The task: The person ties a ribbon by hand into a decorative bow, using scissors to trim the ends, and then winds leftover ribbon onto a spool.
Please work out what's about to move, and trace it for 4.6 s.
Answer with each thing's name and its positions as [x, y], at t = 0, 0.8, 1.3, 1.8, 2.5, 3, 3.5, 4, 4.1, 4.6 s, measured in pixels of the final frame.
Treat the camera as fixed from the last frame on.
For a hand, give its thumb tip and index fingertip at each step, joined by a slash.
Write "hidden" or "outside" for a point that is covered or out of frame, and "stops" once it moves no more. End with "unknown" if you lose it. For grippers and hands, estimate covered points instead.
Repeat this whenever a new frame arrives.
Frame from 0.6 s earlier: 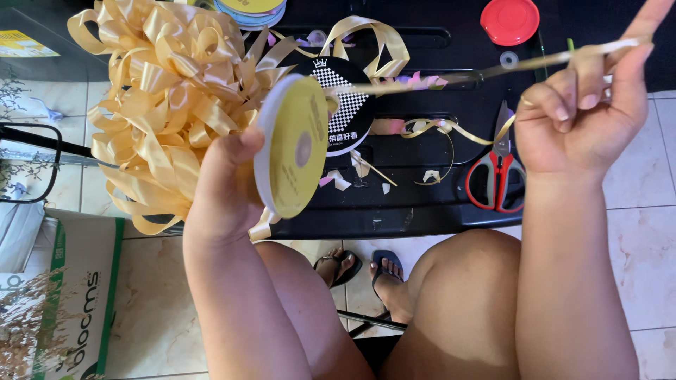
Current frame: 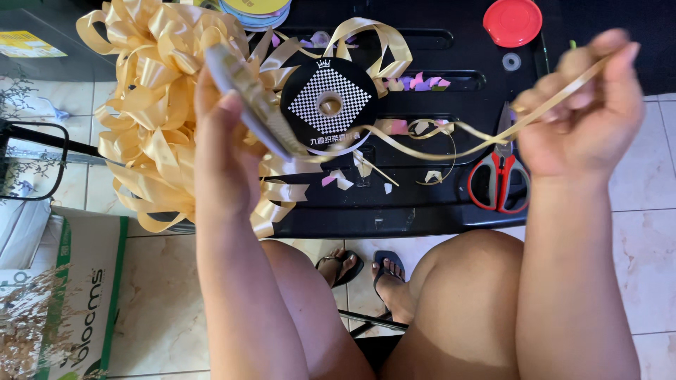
yellow ribbon spool: [251, 103] [366, 155] [340, 142] [315, 130] [309, 77] [333, 80] [416, 163] [343, 107] [353, 117] [352, 137]
thin gold ribbon: [496, 137] [438, 104] [432, 107] [429, 118] [387, 159] [388, 172] [423, 82] [405, 167] [394, 168] [413, 133]
left hand: [241, 106]/[227, 52] [375, 202]/[368, 85] [351, 184]/[323, 68] [333, 175]/[296, 64] [336, 121]/[241, 26] [373, 129]/[270, 23] [409, 220]/[431, 86] [362, 134]/[312, 49] [358, 141]/[311, 49] [371, 160]/[321, 76]
right hand: [626, 49]/[605, 41] [425, 98]/[404, 83] [457, 99]/[444, 110] [457, 104]/[452, 127] [382, 176]/[372, 141] [411, 119]/[376, 169] [433, 99]/[408, 84] [415, 143]/[406, 177] [377, 183]/[357, 211] [456, 112]/[410, 103]

